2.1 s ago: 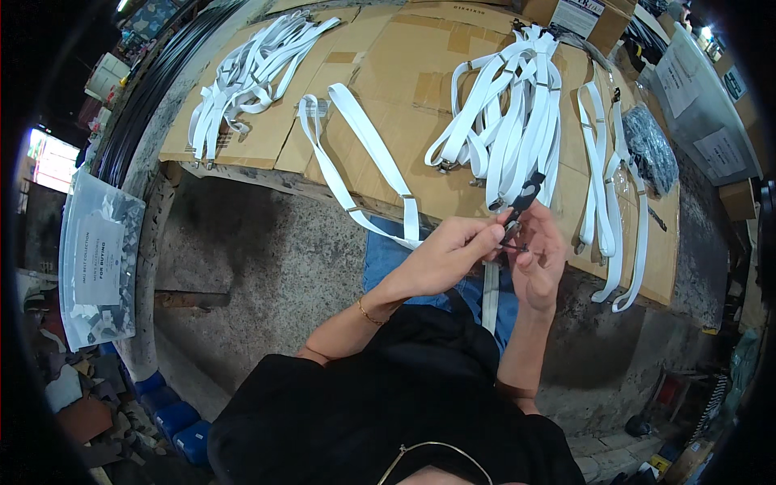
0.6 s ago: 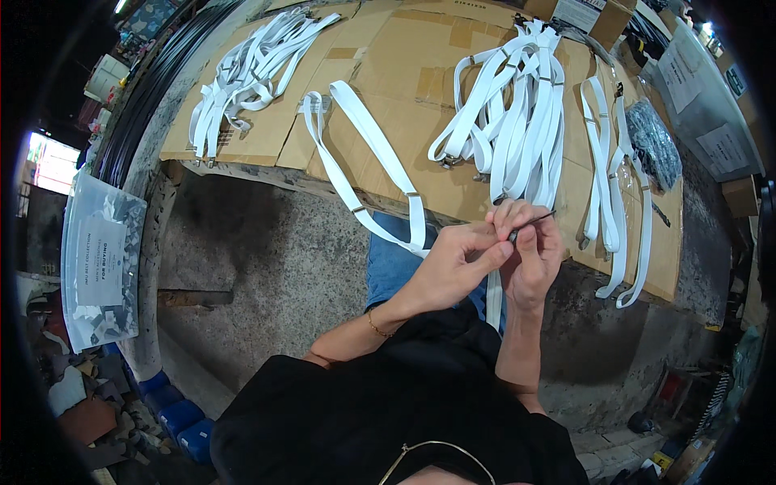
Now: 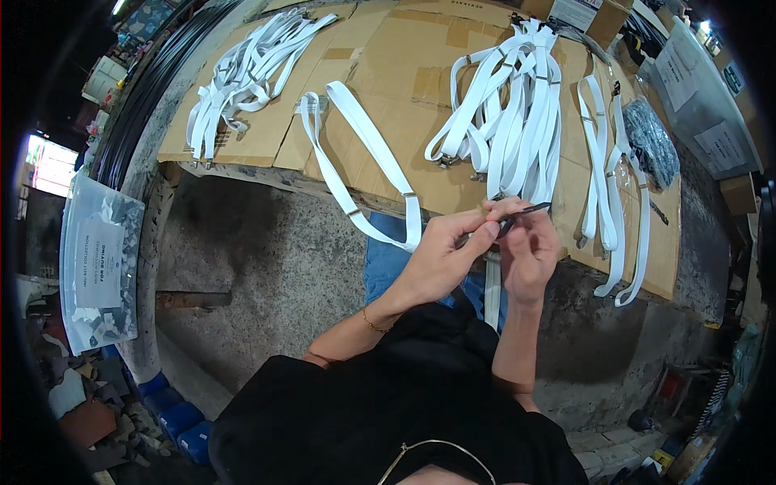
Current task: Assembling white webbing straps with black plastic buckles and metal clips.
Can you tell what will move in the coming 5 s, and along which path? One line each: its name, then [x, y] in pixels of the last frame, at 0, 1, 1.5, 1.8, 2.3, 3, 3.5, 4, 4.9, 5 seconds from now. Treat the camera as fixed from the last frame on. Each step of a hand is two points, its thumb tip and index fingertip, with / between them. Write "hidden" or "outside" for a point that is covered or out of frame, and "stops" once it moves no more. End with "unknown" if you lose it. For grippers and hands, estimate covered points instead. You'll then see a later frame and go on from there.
white suspender strap with metal clips: [412, 242] [405, 236] [434, 215] [398, 195] [353, 74] [506, 89] [470, 84] stops
black plastic hanger hook: [519, 215] [513, 208] [553, 172] outside hidden hidden [487, 5] stops
left hand: [496, 229]/[495, 236] [481, 220]/[492, 199] [444, 229]/[439, 194] [413, 222]/[411, 200] [419, 213]/[420, 171] [475, 224]/[449, 205] [369, 214]/[365, 212] [383, 172]/[380, 170] [231, 131]/[214, 138] [222, 139]/[206, 144]
right hand: [515, 225]/[509, 216] [502, 211]/[503, 198] [544, 174]/[548, 156] outside unknown

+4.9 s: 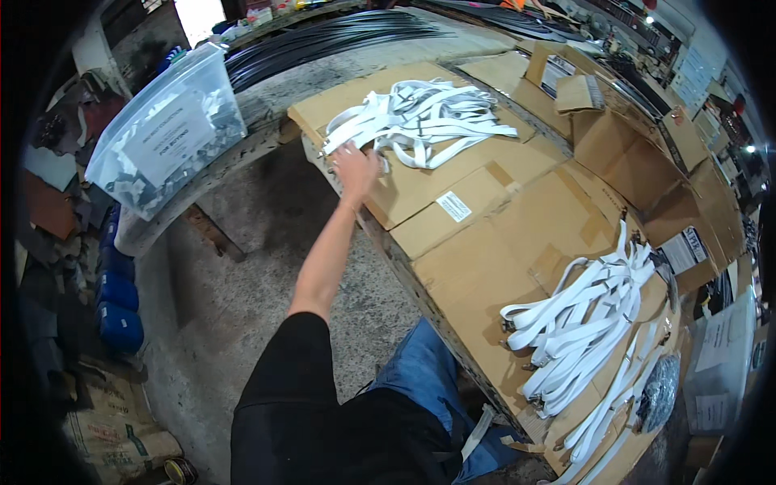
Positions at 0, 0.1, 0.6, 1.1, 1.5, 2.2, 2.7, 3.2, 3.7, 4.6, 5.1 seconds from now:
white suspender strap with metal clips: hidden [361, 129] [389, 109] [515, 331] [518, 308] [513, 349] [511, 348] [516, 364] [514, 371] [508, 393] [509, 395]
black plastic hanger hook: hidden hidden [613, 460] [587, 374] [567, 380] [530, 422] [556, 405] [566, 397] [592, 419] [576, 438] [569, 446]
left hand: [372, 157]/[353, 148] [358, 154]/[341, 145] [382, 115]/[370, 100] [543, 325]/[561, 289] [532, 366]/[556, 348] [510, 426]/[538, 409] [530, 403]/[556, 393] [535, 403]/[550, 388] [542, 415]/[554, 405] [542, 436]/[527, 445] [540, 444]/[535, 437]
right hand: outside outside [620, 469]/[620, 468] [603, 395]/[604, 391] [581, 395]/[582, 394] [510, 425]/[536, 380] [538, 412]/[556, 377] [534, 406]/[563, 397] [552, 426]/[616, 397] [548, 450]/[565, 427] [555, 443]/[557, 435]

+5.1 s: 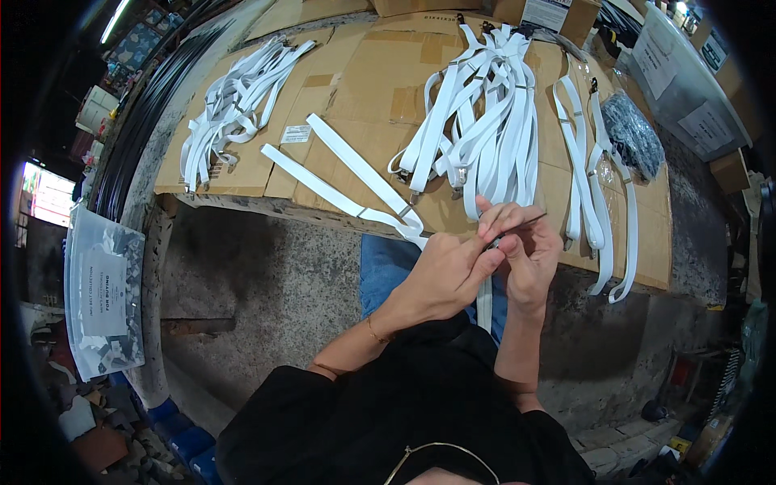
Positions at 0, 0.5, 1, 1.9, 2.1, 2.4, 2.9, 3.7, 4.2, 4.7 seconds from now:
white suspender strap with metal clips: [410, 228] [409, 238] [408, 243] [410, 243] [411, 239] [409, 250] [404, 257] [444, 260] [536, 189] [468, 50]
black plastic hanger hook: [517, 228] [510, 221] [519, 234] [503, 208] [493, 207] [491, 212] [490, 222] [561, 244] hidden hidden
left hand: [500, 252]/[496, 250] [493, 247]/[486, 249] [490, 243]/[499, 233] [485, 232]/[500, 250] [475, 219]/[499, 245] [483, 240]/[497, 235] [477, 247]/[482, 230] [455, 284]/[466, 236] [435, 247]/[425, 200] [499, 179]/[461, 130]
right hand: [504, 238]/[504, 229] [509, 237]/[498, 222] [501, 244]/[506, 227] [503, 206]/[502, 205] [496, 203]/[492, 208] [492, 215]/[489, 210] [481, 240]/[478, 217] [555, 242]/[557, 228] unknown

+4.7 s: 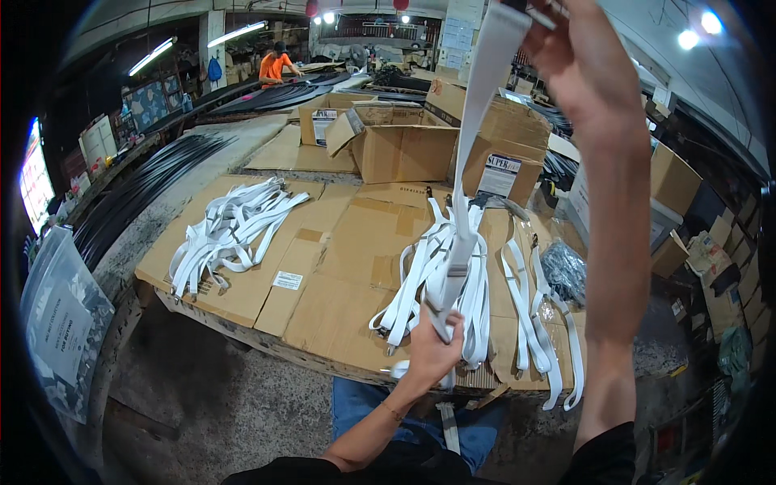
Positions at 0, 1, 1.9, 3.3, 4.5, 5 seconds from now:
white suspender strap with metal clips: [458, 249] [420, 295] stops
white suspender strap with metal clips: hidden hidden [191, 267] [357, 297] [365, 350] [358, 357]
black plastic hanger hook: hidden hidden hidden hidden [488, 382] [403, 478]
left hand: [464, 330]/[437, 296] [394, 427]/[393, 424] [187, 288]/[176, 283] [331, 276]/[331, 273] [324, 317]/[341, 310] [321, 330]/[344, 316]
right hand: outside [488, 210]/[486, 200] [583, 355]/[592, 350] [580, 327]/[581, 327] [514, 368]/[511, 358] [406, 472]/[397, 476]

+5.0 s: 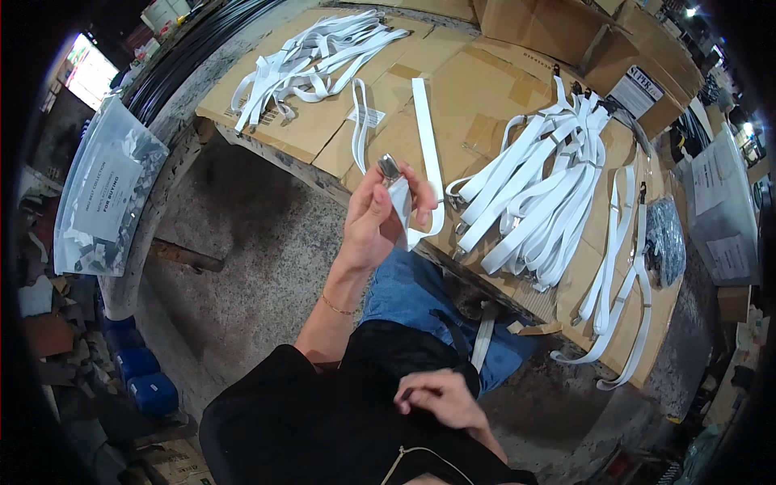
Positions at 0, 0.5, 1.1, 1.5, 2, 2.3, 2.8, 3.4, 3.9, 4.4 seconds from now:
white suspender strap with metal clips: [415, 235] [425, 243] [417, 236] [412, 246] [418, 257] [419, 258] [418, 265] [409, 266] stops
black plastic hanger hook: [409, 394] [451, 260] [469, 258] [464, 252] [462, 252] [460, 250] [497, 252] [493, 266] [513, 275] [514, 272]
left hand: [374, 187]/[413, 174] [445, 272]/[457, 240] [464, 246]/[472, 242] [456, 238]/[469, 244] [462, 258]/[480, 270] [455, 244]/[469, 265] [461, 268]/[483, 279] [477, 289]/[471, 303] [479, 297]/[486, 290] [479, 274]/[490, 263]
right hand: [416, 389]/[405, 388] [462, 273]/[457, 276] [532, 257]/[529, 251] [472, 275]/[469, 265] [470, 294]/[482, 277] [459, 326]/[493, 243] [486, 278]/[520, 224] [485, 280]/[493, 252] [491, 281]/[497, 269] [499, 276]/[508, 262]

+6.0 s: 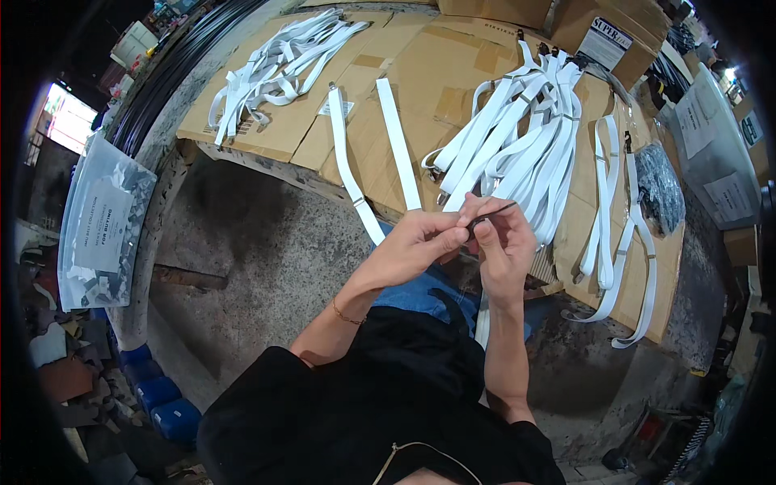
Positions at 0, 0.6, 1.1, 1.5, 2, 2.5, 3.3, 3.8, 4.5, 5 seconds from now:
white suspender strap with metal clips: [390, 240] [397, 258] [397, 249] [403, 249] [405, 264] [400, 272] [397, 262] [394, 265] [432, 263] [430, 268]
black plastic hanger hook: [490, 215] [516, 236] [527, 269] [530, 284] [531, 314] [513, 313] [477, 238] [467, 241] [629, 257] [656, 260]
left hand: [467, 233]/[464, 252] [487, 257]/[487, 236] [483, 270]/[486, 254] [484, 283]/[490, 268] [480, 304]/[493, 294] [475, 304]/[489, 280] [486, 290]/[501, 271] [480, 287]/[492, 279] [385, 180]/[396, 182] [385, 179]/[392, 190]
right hand: [476, 222]/[477, 213] [502, 246]/[506, 233] [493, 290]/[517, 256] [495, 292]/[516, 269] [492, 303]/[515, 300] [495, 305]/[516, 299] [494, 303]/[508, 282] [487, 299]/[505, 282] [636, 273]/[638, 259] [662, 278]/[660, 280]

